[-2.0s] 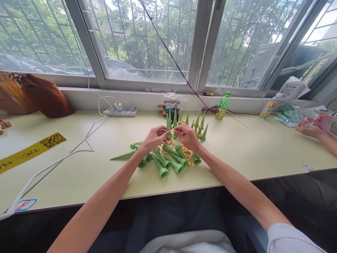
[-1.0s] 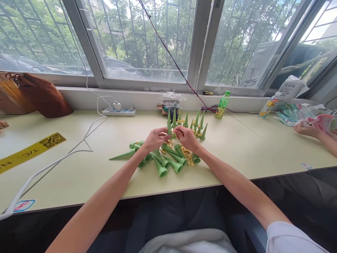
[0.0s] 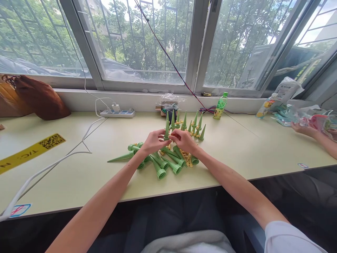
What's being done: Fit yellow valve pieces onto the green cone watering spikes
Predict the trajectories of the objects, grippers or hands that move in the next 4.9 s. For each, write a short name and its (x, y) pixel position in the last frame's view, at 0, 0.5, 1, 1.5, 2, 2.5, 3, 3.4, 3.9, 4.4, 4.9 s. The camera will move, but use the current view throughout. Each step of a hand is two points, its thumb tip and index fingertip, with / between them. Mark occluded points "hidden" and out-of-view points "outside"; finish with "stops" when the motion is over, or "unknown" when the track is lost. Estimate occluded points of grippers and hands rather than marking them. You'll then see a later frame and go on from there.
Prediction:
left hand: (172, 141)/(170, 139) (173, 143)/(171, 140) (171, 143)/(171, 138) (171, 141)/(169, 138) (170, 141)/(170, 137) (169, 141)/(171, 137) (170, 142)/(171, 138) (169, 142)/(171, 137) (170, 140)/(170, 134) (172, 139)/(170, 128) (170, 137)/(170, 129)
right hand: (169, 137)/(171, 139) (168, 139)/(172, 143) (167, 140)/(171, 143) (166, 140)/(169, 137) (168, 139)/(170, 138) (169, 139)/(169, 138) (170, 138)/(168, 138) (170, 138)/(169, 138) (168, 137)/(171, 140) (170, 134)/(173, 141) (172, 130)/(173, 136)

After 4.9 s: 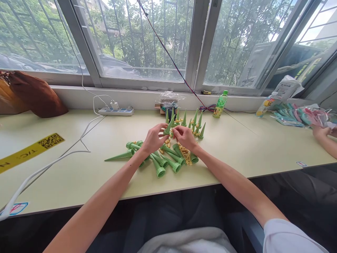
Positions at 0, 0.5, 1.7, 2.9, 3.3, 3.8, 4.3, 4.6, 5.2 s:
right hand: (172, 129)/(173, 134) (172, 128)/(173, 133) (172, 130)/(175, 136) (173, 129)/(174, 131) (175, 127)/(176, 132) (174, 127)/(178, 136) (175, 126)/(180, 136) (176, 123)/(180, 136) (174, 128)/(181, 136)

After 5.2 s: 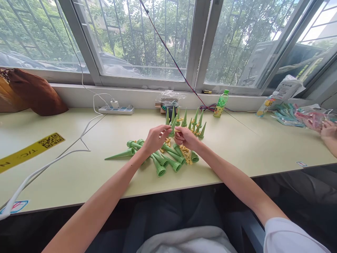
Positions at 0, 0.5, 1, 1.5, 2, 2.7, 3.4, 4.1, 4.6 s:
left hand: (171, 130)/(173, 130) (174, 132)/(173, 134) (173, 134)/(173, 136) (175, 135)/(172, 136) (176, 136)/(175, 135) (175, 138)/(175, 137) (176, 136)/(172, 135) stops

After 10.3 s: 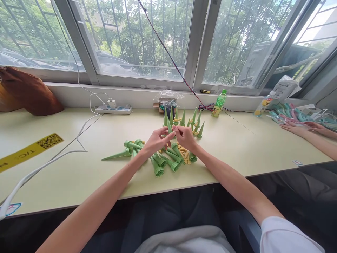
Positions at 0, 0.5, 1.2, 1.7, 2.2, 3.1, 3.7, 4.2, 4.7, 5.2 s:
left hand: (176, 135)/(175, 132) (176, 138)/(174, 131) (174, 138)/(175, 132) (177, 141)/(172, 138) (176, 140)/(176, 138) (176, 138)/(174, 135) (172, 130)/(171, 135) stops
right hand: (173, 126)/(179, 136) (173, 126)/(180, 135) (171, 128)/(181, 135) (172, 128)/(179, 137) (171, 131)/(180, 137) (173, 127)/(179, 136) (167, 133)/(176, 137) (166, 136)/(177, 138) stops

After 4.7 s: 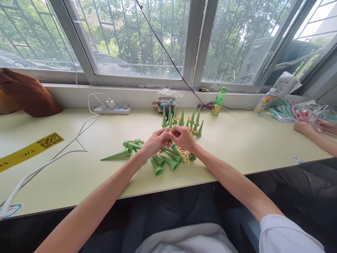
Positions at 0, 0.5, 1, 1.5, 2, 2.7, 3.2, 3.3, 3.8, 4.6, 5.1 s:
right hand: (164, 134)/(175, 137) (164, 135)/(178, 139) (163, 137)/(177, 139) (163, 137)/(176, 140) (164, 137)/(175, 140) (164, 136)/(172, 136) (164, 137)/(167, 120) (165, 136)/(169, 116) stops

